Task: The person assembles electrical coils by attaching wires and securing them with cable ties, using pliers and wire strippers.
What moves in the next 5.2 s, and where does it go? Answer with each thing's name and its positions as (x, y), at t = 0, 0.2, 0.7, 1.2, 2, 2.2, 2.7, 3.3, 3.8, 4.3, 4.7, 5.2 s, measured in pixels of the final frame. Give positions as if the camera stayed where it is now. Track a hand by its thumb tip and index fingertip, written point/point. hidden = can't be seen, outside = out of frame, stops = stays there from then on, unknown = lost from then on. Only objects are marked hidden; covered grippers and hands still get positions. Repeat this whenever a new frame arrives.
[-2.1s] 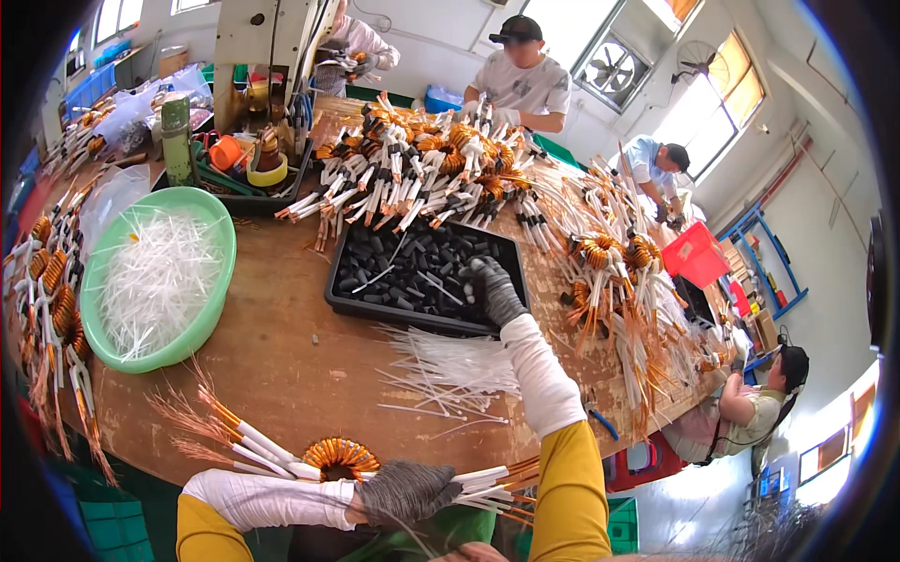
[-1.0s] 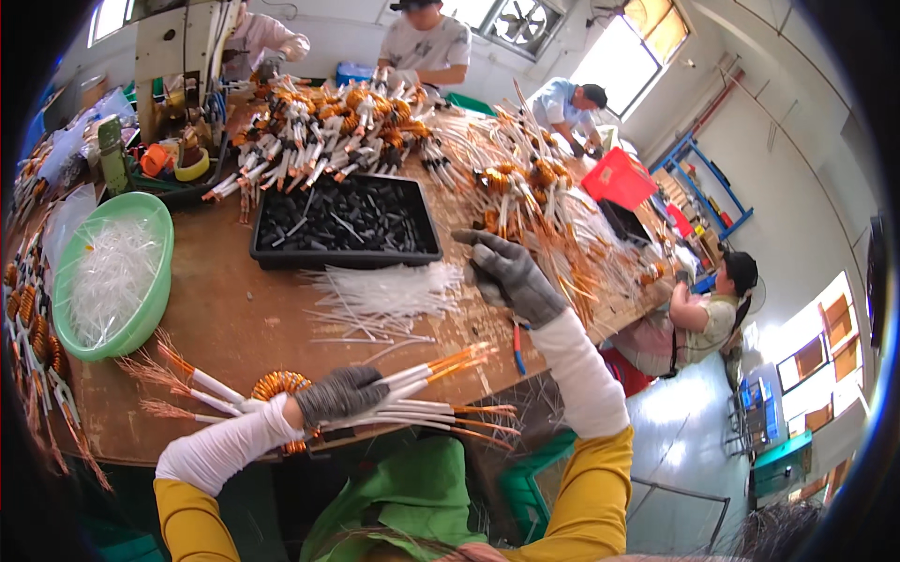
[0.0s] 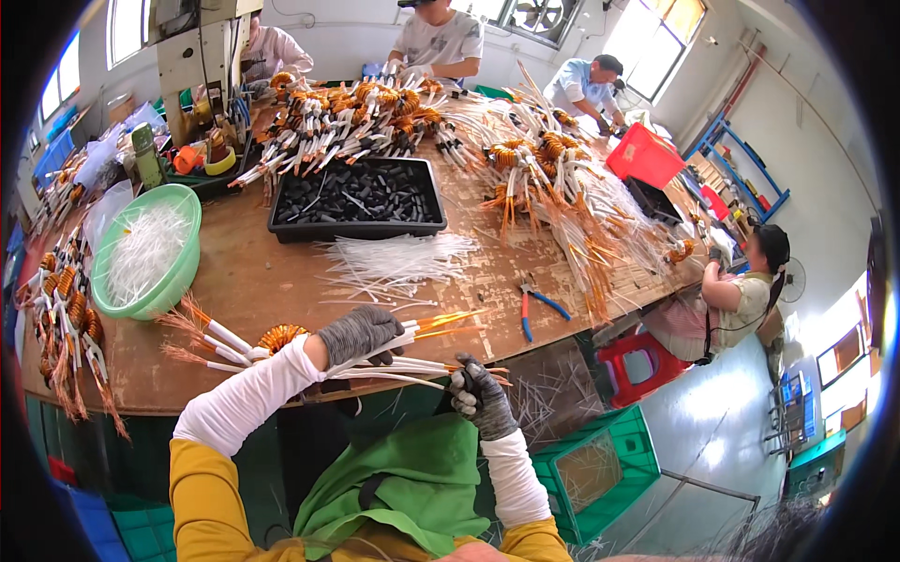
short black sleeve: hidden hidden hidden hidden (527, 333) (524, 332) (524, 334) (520, 339) (515, 339) (508, 344) stops
left hand: (404, 332)/(407, 341) (411, 345)/(406, 341) (406, 333)/(404, 340) (407, 339)/(407, 342) (407, 339)/(409, 344) (406, 338)/(410, 343) (406, 340)/(409, 344) (405, 342)/(411, 343) (404, 339)/(408, 343) (406, 355)/(411, 344) (411, 351)/(412, 341) (417, 357)/(416, 349)
right hand: (480, 368)/(461, 355) (483, 362)/(464, 352) (545, 354)/(530, 348) (550, 322)/(535, 337) (545, 323)/(534, 332) (541, 324)/(529, 330) (538, 331)/(534, 322) (537, 334)/(530, 330) (536, 338)/(522, 336) (531, 341)/(520, 340) (528, 345)/(521, 337) (536, 342)/(523, 342)

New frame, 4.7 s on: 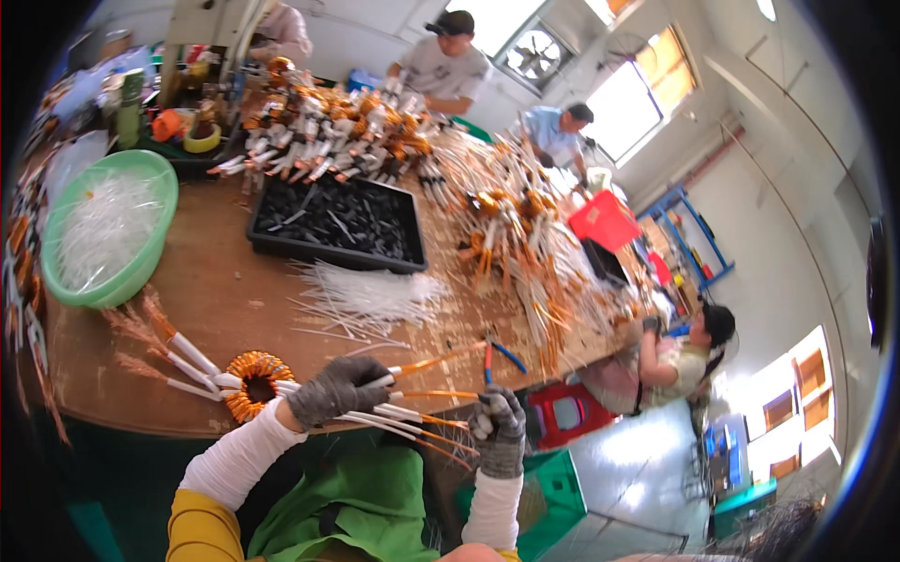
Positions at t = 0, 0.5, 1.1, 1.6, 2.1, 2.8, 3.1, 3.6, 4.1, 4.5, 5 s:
copper toroidal coil with white-sleeved leads: (259, 382) (259, 382) (260, 383) (262, 382) (257, 374) (261, 357) (268, 364) stops
short black sleeve: (485, 399) (489, 402) (408, 404) (385, 410) (370, 401) (349, 387) hidden hidden hidden hidden hidden
left hand: (394, 398)/(394, 386) (400, 404)/(397, 395) (395, 409)/(397, 397) (397, 395)/(395, 383) (366, 340)/(375, 333) (381, 351)/(389, 353) (394, 365)/(402, 359) (442, 374)/(452, 362) (457, 381)/(473, 368) stops
right hand: (505, 402)/(498, 393) (515, 400)/(501, 399) (417, 403)/(414, 391) (389, 411)/(388, 407) (341, 397)/(341, 384) (374, 406)/(363, 406) (465, 418)/(444, 401) (509, 377)/(502, 361) (517, 372)/(513, 368) stops

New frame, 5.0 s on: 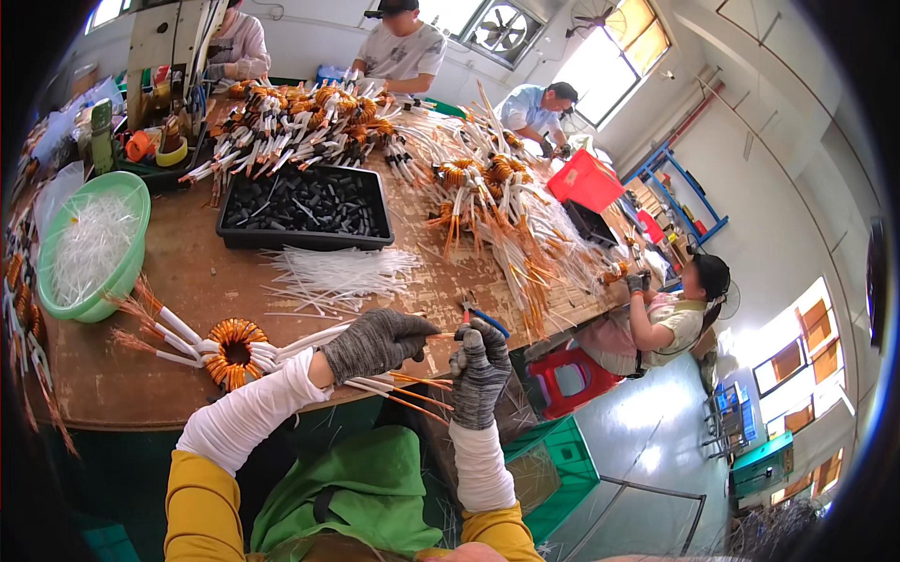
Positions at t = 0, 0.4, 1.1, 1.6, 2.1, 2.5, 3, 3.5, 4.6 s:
short black sleeve: (460, 334) (454, 335) (441, 330) (431, 327) (367, 337) (358, 332) (352, 336) hidden hidden
left hand: (422, 343)/(438, 330) (422, 343)/(438, 330) (422, 342)/(438, 325) (370, 344)/(383, 320) (329, 335)/(339, 309) (310, 365)/(317, 348) (314, 365)/(320, 348) (303, 352)/(314, 323) (311, 358)/(316, 346)
right hand: (476, 332)/(478, 323) (469, 330)/(472, 326) (455, 333)/(459, 334) (443, 325)/(438, 325) (372, 340)/(371, 331) (361, 329)/(363, 328) (349, 330)/(355, 331) (320, 348)/(327, 348) (316, 368)/(318, 371)

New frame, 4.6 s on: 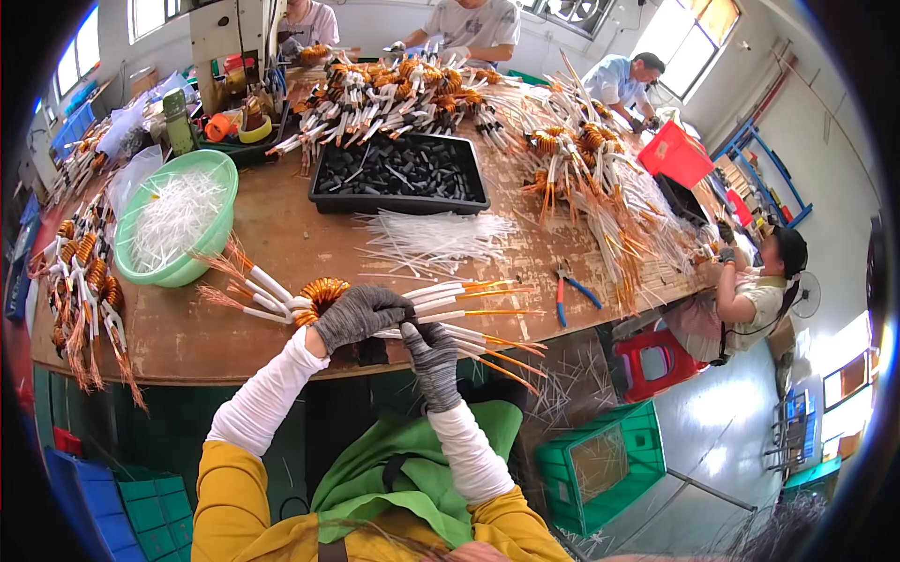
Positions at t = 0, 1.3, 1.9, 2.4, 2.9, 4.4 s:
left hand: (404, 318)/(410, 306) (439, 261)/(442, 270) (438, 266)/(442, 271) stops
right hand: (409, 328)/(410, 331) (570, 243)/(555, 244) (570, 241)/(558, 244) (563, 237)/(554, 244) (564, 233)/(555, 246) (555, 248)/(542, 248)

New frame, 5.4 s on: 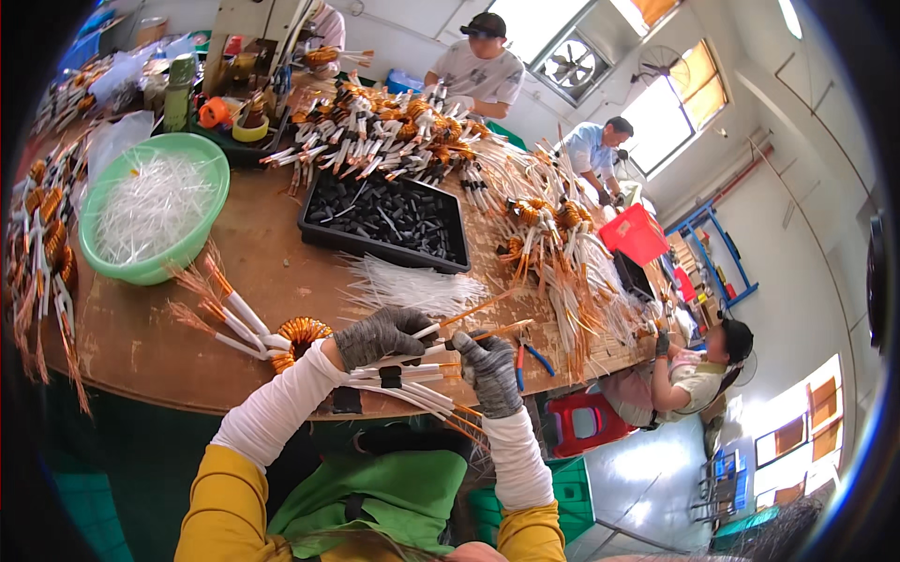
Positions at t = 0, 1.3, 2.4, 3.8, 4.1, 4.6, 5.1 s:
short black sleeve: (453, 344) hidden hidden hidden hidden hidden (391, 356)
short black sleeve: hidden hidden (515, 294) (488, 308) (442, 323) (436, 332) (400, 340)
left hand: (426, 351)/(436, 339) (425, 333)/(430, 328) (425, 348)/(425, 346) (423, 346)/(426, 345) (423, 336)/(427, 338) (423, 343)/(428, 341) (390, 301)/(399, 295)
right hand: (463, 336)/(456, 343) (403, 358)/(407, 353) (539, 288)/(534, 278) (500, 301)/(491, 305) (454, 321)/(448, 319) (445, 329)/(445, 331) (407, 338)/(406, 334)

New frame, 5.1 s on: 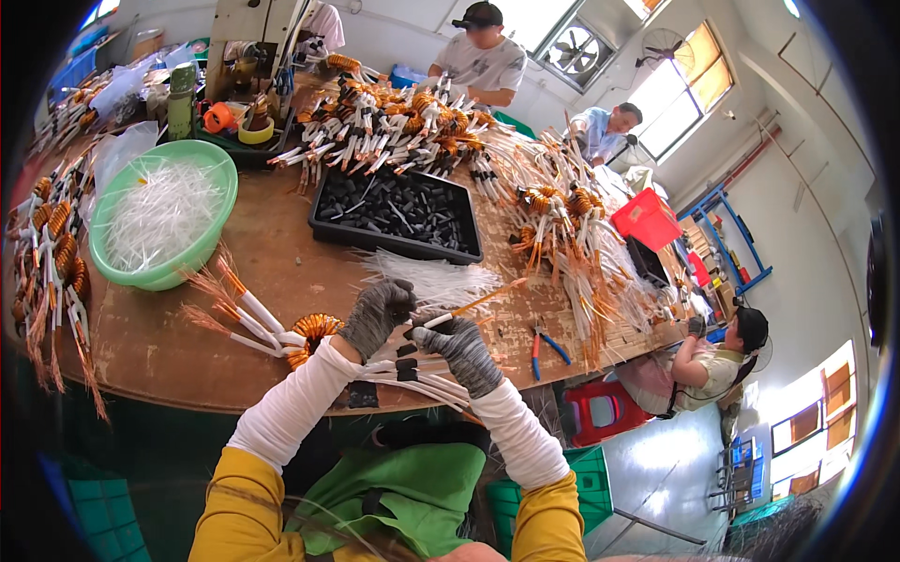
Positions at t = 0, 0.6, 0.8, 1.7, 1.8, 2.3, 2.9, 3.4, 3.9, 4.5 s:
copper toroidal coil with white-sleeved leads: (316, 337) (315, 336) (318, 348) (316, 346) (315, 346) (320, 346) (320, 349) (319, 347) (317, 346) (322, 360)
short black sleeve: (406, 374) (405, 377) (405, 372) (401, 372) (401, 372) (399, 371) (393, 381) stops
short black sleeve: (406, 364) (405, 368) (405, 361) (401, 360) (401, 360) (399, 359) (391, 373) stops
short black sleeve: (413, 333) (401, 333) (400, 338) (393, 337) stops
left hand: (403, 295)/(411, 289) (404, 288)/(411, 291) (400, 297)/(405, 299) (388, 349)/(401, 338) (390, 346)/(401, 338) (395, 357)/(405, 332) (390, 358)/(405, 332) (393, 356)/(404, 334) (390, 355)/(401, 332) (389, 347)/(398, 330)
right hand: (420, 331)/(419, 327) (405, 334)/(406, 336) (431, 348)/(434, 342) (403, 355)/(404, 348) (404, 355)/(406, 347) (436, 369)/(444, 362) (404, 360)/(393, 361) (411, 387)/(398, 376) (402, 391)/(400, 371) (394, 393)/(399, 370)

